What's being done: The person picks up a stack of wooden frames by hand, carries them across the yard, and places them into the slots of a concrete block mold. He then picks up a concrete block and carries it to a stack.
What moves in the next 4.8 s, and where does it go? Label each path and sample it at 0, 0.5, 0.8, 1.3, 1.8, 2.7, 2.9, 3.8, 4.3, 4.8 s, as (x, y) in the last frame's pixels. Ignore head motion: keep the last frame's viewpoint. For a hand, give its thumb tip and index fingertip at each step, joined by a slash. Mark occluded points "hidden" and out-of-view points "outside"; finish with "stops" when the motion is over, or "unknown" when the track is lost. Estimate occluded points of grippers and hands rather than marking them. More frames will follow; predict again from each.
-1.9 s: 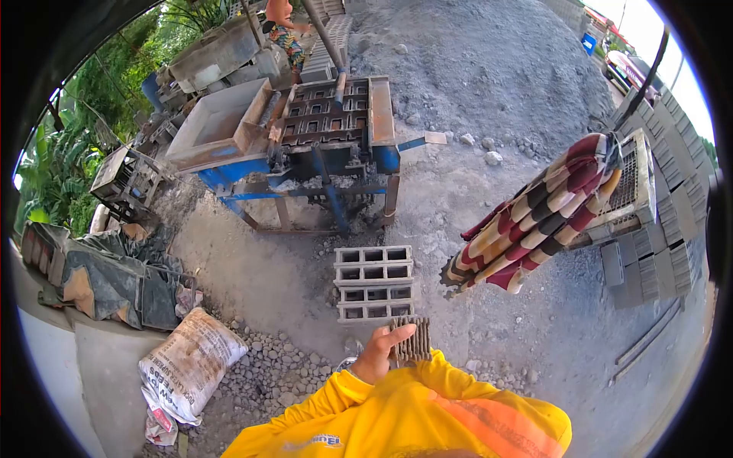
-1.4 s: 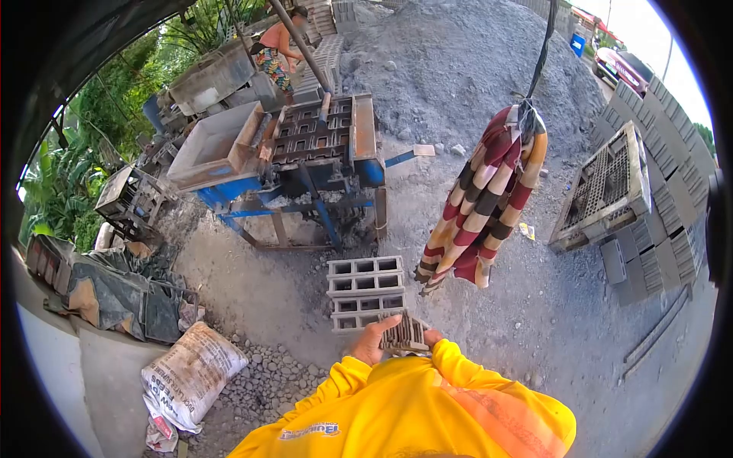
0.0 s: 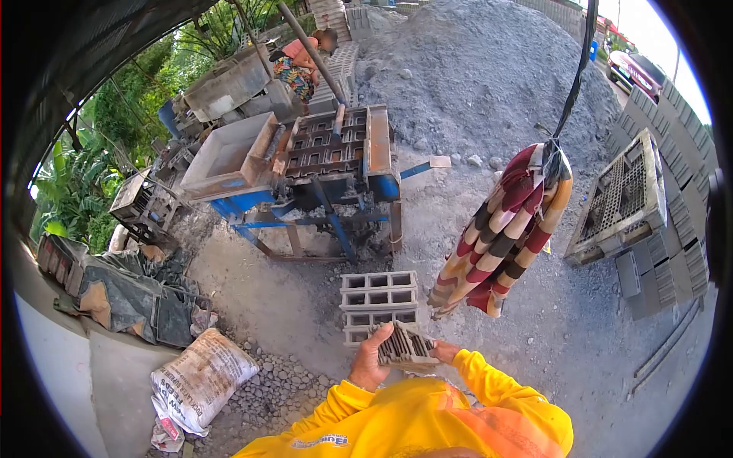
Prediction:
gray hollow concrete block: (407, 347) (406, 349) (405, 351) (407, 354) (423, 360) (390, 361) (385, 344) (379, 317) stops
left hand: (388, 327)/(398, 327) (405, 329)/(413, 330) (405, 329)/(415, 330) (381, 337)/(394, 338) (389, 357)/(389, 355) (353, 362)/(347, 369) (351, 339)/(345, 345) (354, 317)/(346, 320) (351, 317)/(340, 312) (356, 324)/(357, 323)
right hand: (423, 356)/(417, 351) (414, 362)/(400, 362) (410, 364)/(397, 363) (422, 358)/(417, 352) (438, 361)/(446, 358) (407, 362)/(418, 364) (400, 342)/(409, 345) (410, 313)/(422, 310) (408, 318)/(419, 309) (403, 325)/(402, 320)

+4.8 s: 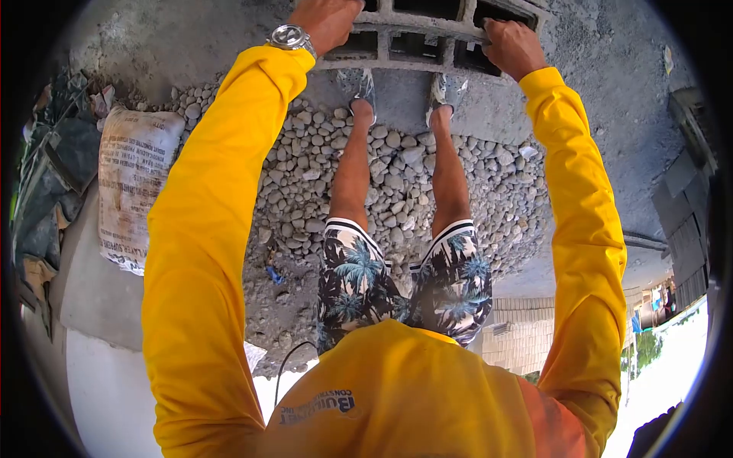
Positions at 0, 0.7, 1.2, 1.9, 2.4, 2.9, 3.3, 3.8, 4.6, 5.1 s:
gray hollow concrete block: (426, 9) (430, 7) (434, 8) outside (429, 2) (431, 4) outside (425, 0) stops
gray hollow concrete block: (415, 48) (415, 48) (415, 48) (415, 48) (415, 48) (415, 48) (415, 48) (412, 86) (415, 49) (423, 50)
left hand: (347, 15)/(348, 11) (356, 11)/(354, 11) (355, 9)/(350, 7) outside outside/(303, 2) outside outside (323, 72)/(309, 73) (333, 47)/(304, 51) (285, 67)/(333, 53)
right hand: (489, 40)/(489, 25) (494, 37)/(490, 16) (496, 36)/(495, 16) (541, 28)/(562, 33) (522, 30)/(534, 45) (524, 27)/(538, 42) (541, 27)/(549, 36) (510, 101)/(516, 108) (502, 66)/(514, 75) (539, 95)/(500, 65)

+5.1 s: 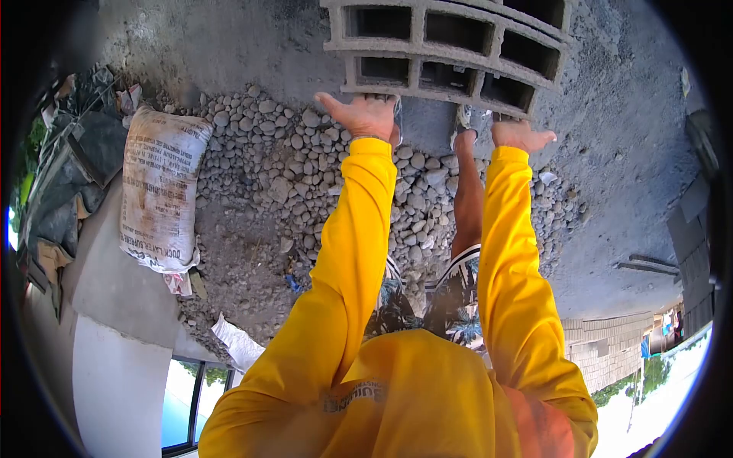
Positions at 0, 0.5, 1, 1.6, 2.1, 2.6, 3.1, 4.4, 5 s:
left hand: (317, 91)/(363, 77) (307, 84)/(325, 93) (366, 10)/(331, 15) (360, 17)/(346, 27) (366, 18)/(319, 26) (296, 168)/(282, 163) (581, 275)/(556, 264) (688, 271)/(685, 264) (662, 294)/(661, 289)
right hand: (559, 127)/(523, 95) (562, 149)/(533, 139) (549, 64)/(568, 74) (545, 61)/(556, 68) (575, 85)/(590, 93) (508, 330)/(513, 321) (574, 353)/(569, 341) (581, 294)/(579, 290) (615, 334)/(613, 330)

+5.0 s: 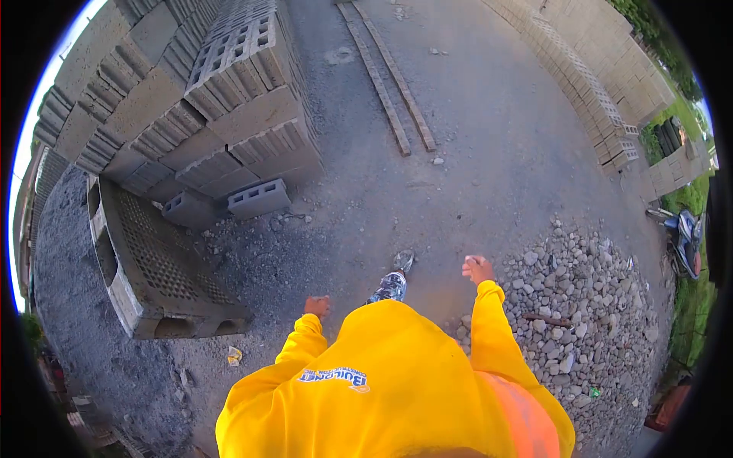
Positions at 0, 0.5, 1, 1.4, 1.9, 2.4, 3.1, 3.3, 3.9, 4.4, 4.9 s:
left hand: (328, 296)/(328, 300) (412, 132)/(407, 140) (429, 109)/(427, 117) (418, 69)/(416, 75) (408, 17)/(409, 22) outside outside outside outside/(332, 0) outside outside
right hand: (467, 260)/(467, 262) (505, 240)/(507, 238) (523, 85)/(523, 89) (493, 52)/(495, 57) (479, 43)/(480, 45) outside outside outside outside outside outside

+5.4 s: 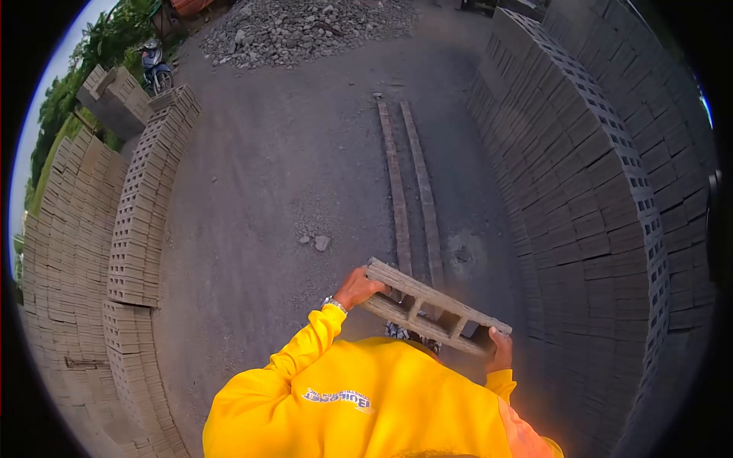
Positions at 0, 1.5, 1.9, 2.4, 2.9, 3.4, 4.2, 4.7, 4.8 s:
gray hollow concrete block: (433, 310) (364, 1) outside outside outside outside outside outside outside
left hand: (383, 283)/(381, 276) outside/(342, 0) outside outside outside outside outside outside outside
right hand: (491, 330)/(495, 323) outside/(392, 6) outside outside outside outside outside outside outside/(430, 3)

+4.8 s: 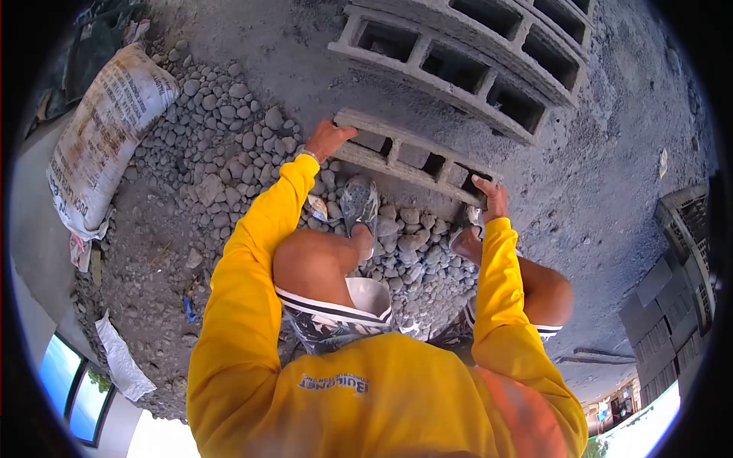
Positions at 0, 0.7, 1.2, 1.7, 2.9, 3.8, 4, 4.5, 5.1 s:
gray hollow concrete block: (417, 157) (418, 144) (418, 144) (418, 144) (418, 144) (421, 139) (423, 138) (431, 130) (460, 65)
left hand: (355, 130)/(341, 132) (278, 57)/(303, 59) (278, 88)/(307, 59) (283, 57)/(317, 28) (259, 35)/(294, 13) (376, 141)/(379, 132) (381, 142)/(381, 131) (351, 137)/(354, 115) (389, 71)/(389, 50)
right hand: (476, 179)/(482, 177) (540, 176)/(530, 163) (565, 179)/(552, 137) (569, 175)/(553, 133) (560, 177)/(542, 153) (449, 174)/(456, 160) (449, 173)/(460, 160) (481, 194)/(499, 187) (496, 132)/(510, 114)

